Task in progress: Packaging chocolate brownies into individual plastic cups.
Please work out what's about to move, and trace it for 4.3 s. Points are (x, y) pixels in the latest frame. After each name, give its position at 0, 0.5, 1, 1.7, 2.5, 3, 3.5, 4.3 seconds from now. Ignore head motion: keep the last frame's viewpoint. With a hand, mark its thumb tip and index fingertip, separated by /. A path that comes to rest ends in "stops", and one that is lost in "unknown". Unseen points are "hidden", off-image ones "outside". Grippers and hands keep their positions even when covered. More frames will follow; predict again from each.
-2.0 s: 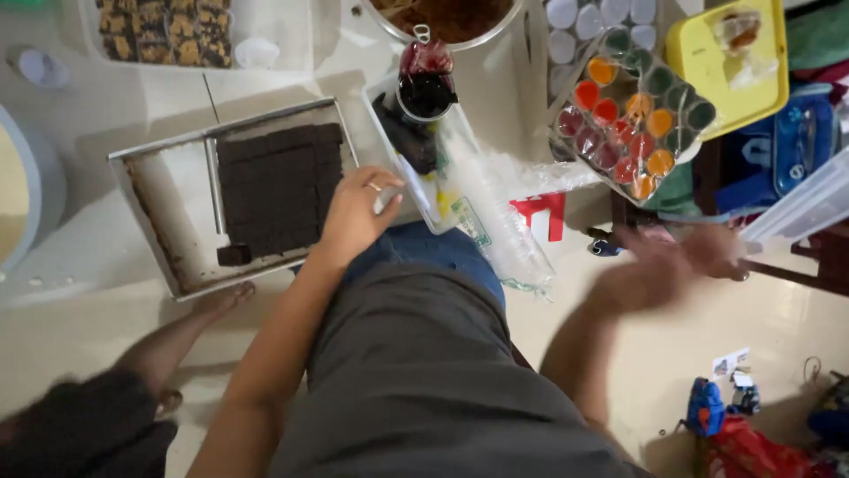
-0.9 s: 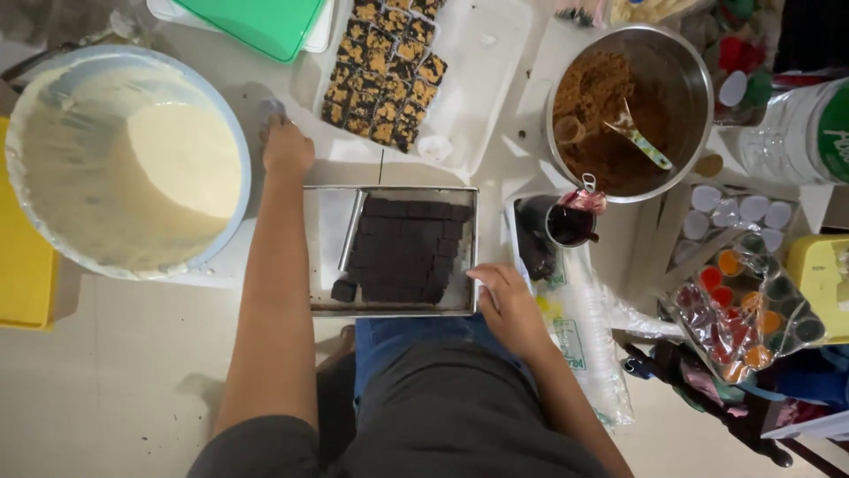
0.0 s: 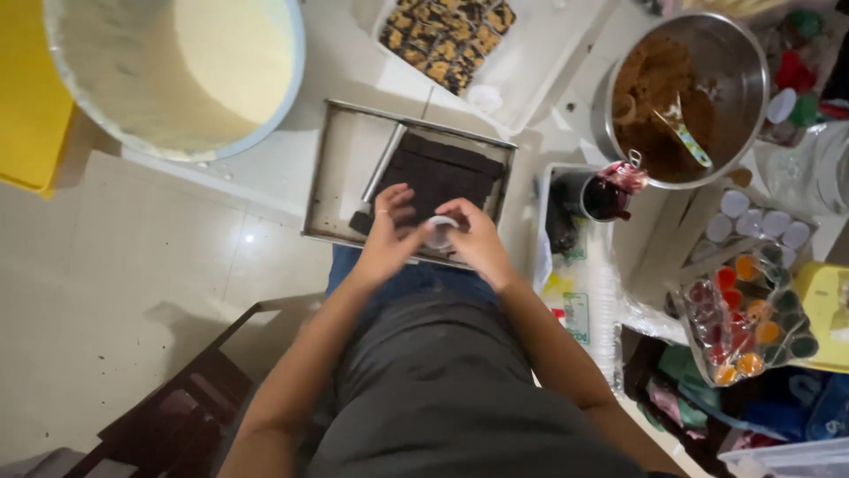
stack of small white plastic cups: (439, 232) (336, 222) (296, 216) (278, 209) (275, 214) (299, 200) hidden hidden
small white plastic cup: (439, 231) (315, 225) (276, 217) (316, 151) (324, 142) (312, 130) stops
left hand: (430, 232)/(419, 202) (326, 207)/(343, 197) (278, 194)/(305, 191) (263, 192)/(285, 189) (258, 198)/(281, 194) (301, 195)/(310, 184) (349, 166)/(345, 151) (344, 219)/(342, 208)
right hand: (445, 227)/(440, 211) (340, 209)/(336, 201) (301, 202)/(290, 191) (335, 143)/(337, 136) (351, 141)/(349, 135) (362, 137)/(358, 133) (370, 142)/(367, 134) (377, 150)/(377, 136)

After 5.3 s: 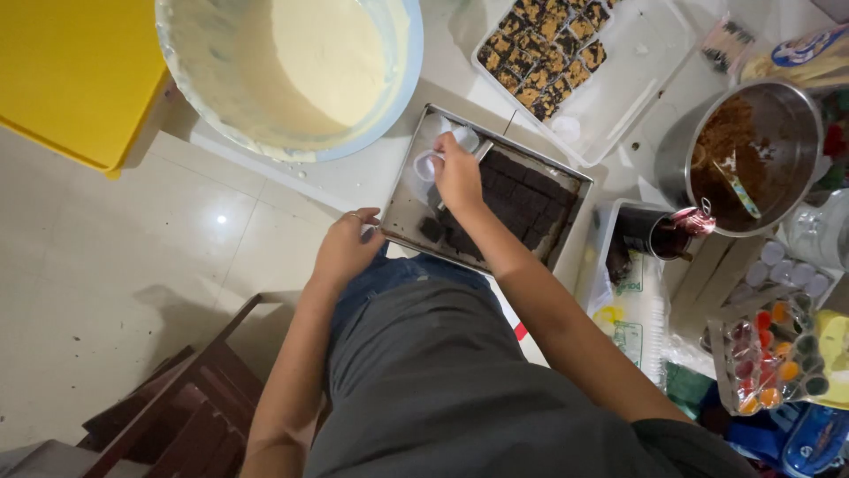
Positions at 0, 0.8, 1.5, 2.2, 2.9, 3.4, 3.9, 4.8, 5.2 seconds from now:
stack of small white plastic cups: (367, 232) (375, 225) (377, 224) (376, 219) (359, 214) (353, 215) (383, 221) hidden hidden
small white plastic cup: hidden hidden hidden (406, 196) (425, 202) (408, 183) (420, 183) (420, 183) hidden
small white plastic cup: hidden hidden hidden hidden (386, 203) (379, 201) (413, 217) (444, 196) (456, 198)
left hand: (376, 230)/(373, 209) (385, 227)/(381, 205) (383, 225)/(384, 205) (388, 220)/(383, 200) (385, 213)/(372, 203) (377, 210)/(365, 203) (404, 226)/(398, 215) (416, 212)/(417, 207) (417, 216)/(420, 206)
right hand: (432, 157)/(439, 146) (462, 162)/(463, 158) (457, 166)/(461, 154) (415, 185)/(415, 179) (426, 190)/(430, 181) (405, 192)/(409, 170) (415, 208)/(419, 198) (447, 187)/(448, 180) (459, 188)/(456, 183)

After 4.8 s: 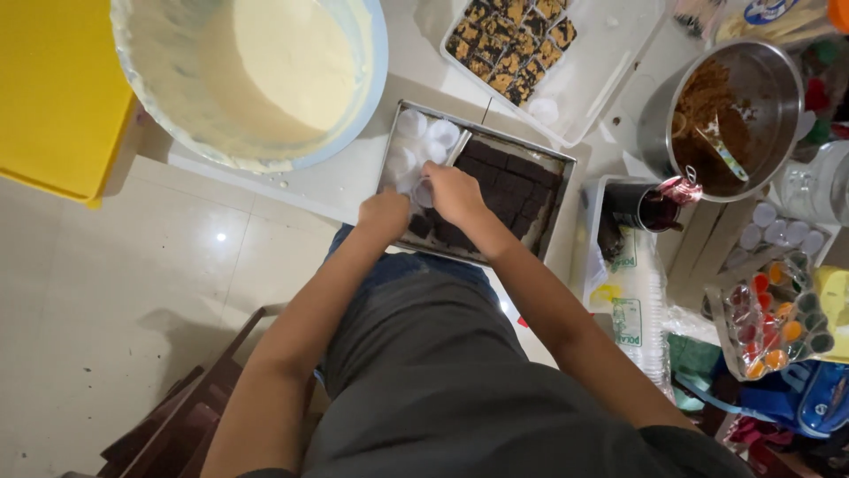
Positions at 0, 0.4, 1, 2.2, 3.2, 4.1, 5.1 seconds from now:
small white plastic cup: (424, 193) (435, 194) (442, 180) hidden (440, 172) (442, 178) (436, 188)
left hand: (400, 211)/(400, 206) (400, 215)/(403, 205) (409, 203)/(409, 190) (415, 190)/(416, 168) (400, 222)/(401, 205) (399, 226)/(399, 202) (398, 216)/(397, 199)
right hand: (426, 183)/(427, 176) (437, 184)/(433, 178) (446, 175)/(444, 166) (454, 169)/(453, 167) (454, 169)/(440, 158) (453, 174)/(442, 165) (435, 179)/(440, 174)

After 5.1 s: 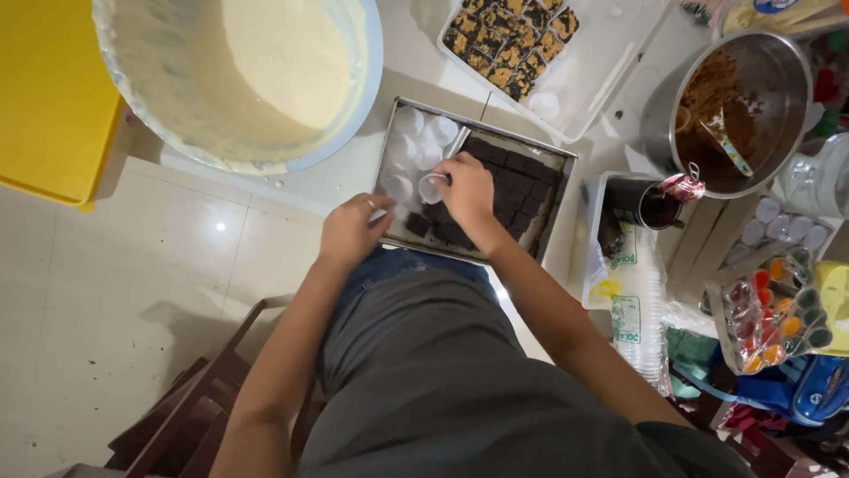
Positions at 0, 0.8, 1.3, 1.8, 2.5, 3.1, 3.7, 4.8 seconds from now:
stack of small white plastic cups: (379, 216) hidden hidden hidden hidden (377, 231) (364, 252) (403, 212)
small white plastic cup: (432, 187) (432, 194) (418, 198) (449, 197) (450, 196) (436, 220) (413, 182) (417, 184)
small white plastic cup: hidden hidden hidden hidden hidden (398, 222) (382, 236) hidden
left hand: (394, 217)/(393, 199) (400, 196)/(399, 180) (399, 197)/(396, 177) (399, 200)/(406, 189) (417, 225)/(409, 194) (403, 236)/(389, 217) (389, 247)/(373, 230) (411, 224)/(403, 205)
right hand: (431, 178)/(437, 173) (443, 189)/(432, 177) (425, 205)/(415, 198) (460, 238)/(444, 219) (468, 231)/(449, 215) (436, 220)/(419, 210) (419, 171)/(418, 169) (436, 168)/(431, 162)

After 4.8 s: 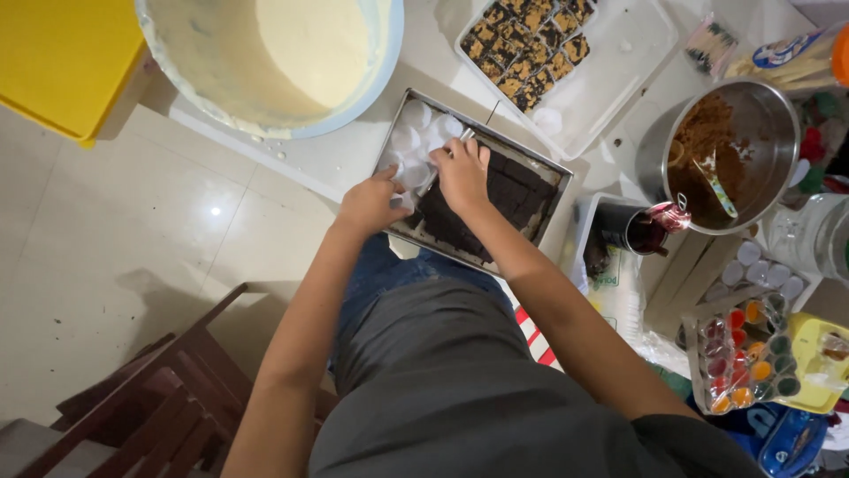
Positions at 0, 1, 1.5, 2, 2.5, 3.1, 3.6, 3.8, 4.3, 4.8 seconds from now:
stack of small white plastic cups: (399, 202) (397, 200) (401, 200) (401, 203) (395, 195) (423, 190) (476, 244) (483, 252) (474, 264) (483, 308)
small white plastic cup: hidden hidden hidden hidden hidden (449, 192) (470, 244) (481, 266) (478, 286) (479, 318)
left hand: (406, 214)/(400, 195) (405, 211)/(394, 190) (407, 214)/(397, 194) (404, 218)/(394, 193) (407, 211)/(397, 190) (447, 208)/(448, 186) (489, 263)/(502, 236) (491, 270)/(505, 247) (484, 279)/(489, 268) (492, 324)/(494, 310)
right hand: (438, 163)/(433, 156) (448, 176)/(440, 167) (445, 174)/(437, 158) (416, 198)/(428, 186) (428, 191)/(427, 175) (477, 190)/(454, 190) (482, 249)/(480, 237) (491, 262)/(491, 259) (492, 299)/(496, 281) (494, 324)/(498, 311)

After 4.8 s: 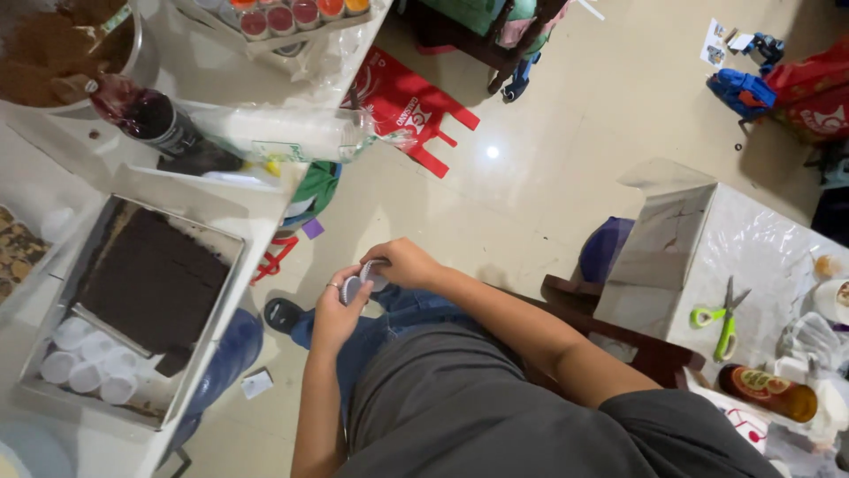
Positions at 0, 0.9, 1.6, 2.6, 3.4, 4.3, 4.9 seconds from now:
stack of small white plastic cups: (350, 288) (310, 296) (316, 304) (315, 320) (278, 276) (281, 251) hidden
small white plastic cup: (374, 275) (331, 254) (245, 194) (260, 260) (260, 260) (260, 260) hidden
small white plastic cup: hidden (322, 270) (312, 277) (302, 295) (271, 251) (260, 214) (266, 236)
left hand: (367, 282)/(360, 268) (321, 284)/(312, 280) (314, 291)/(307, 288) (307, 307)/(303, 303) (272, 262)/(271, 263) (285, 246)/(276, 246) (297, 245)/(293, 241)
right hand: (374, 272)/(362, 263) (337, 255)/(321, 245) (241, 192)/(229, 190) (286, 233)/(267, 228) (266, 246)/(257, 240) (253, 205)/(243, 214) (253, 223)/(247, 232)

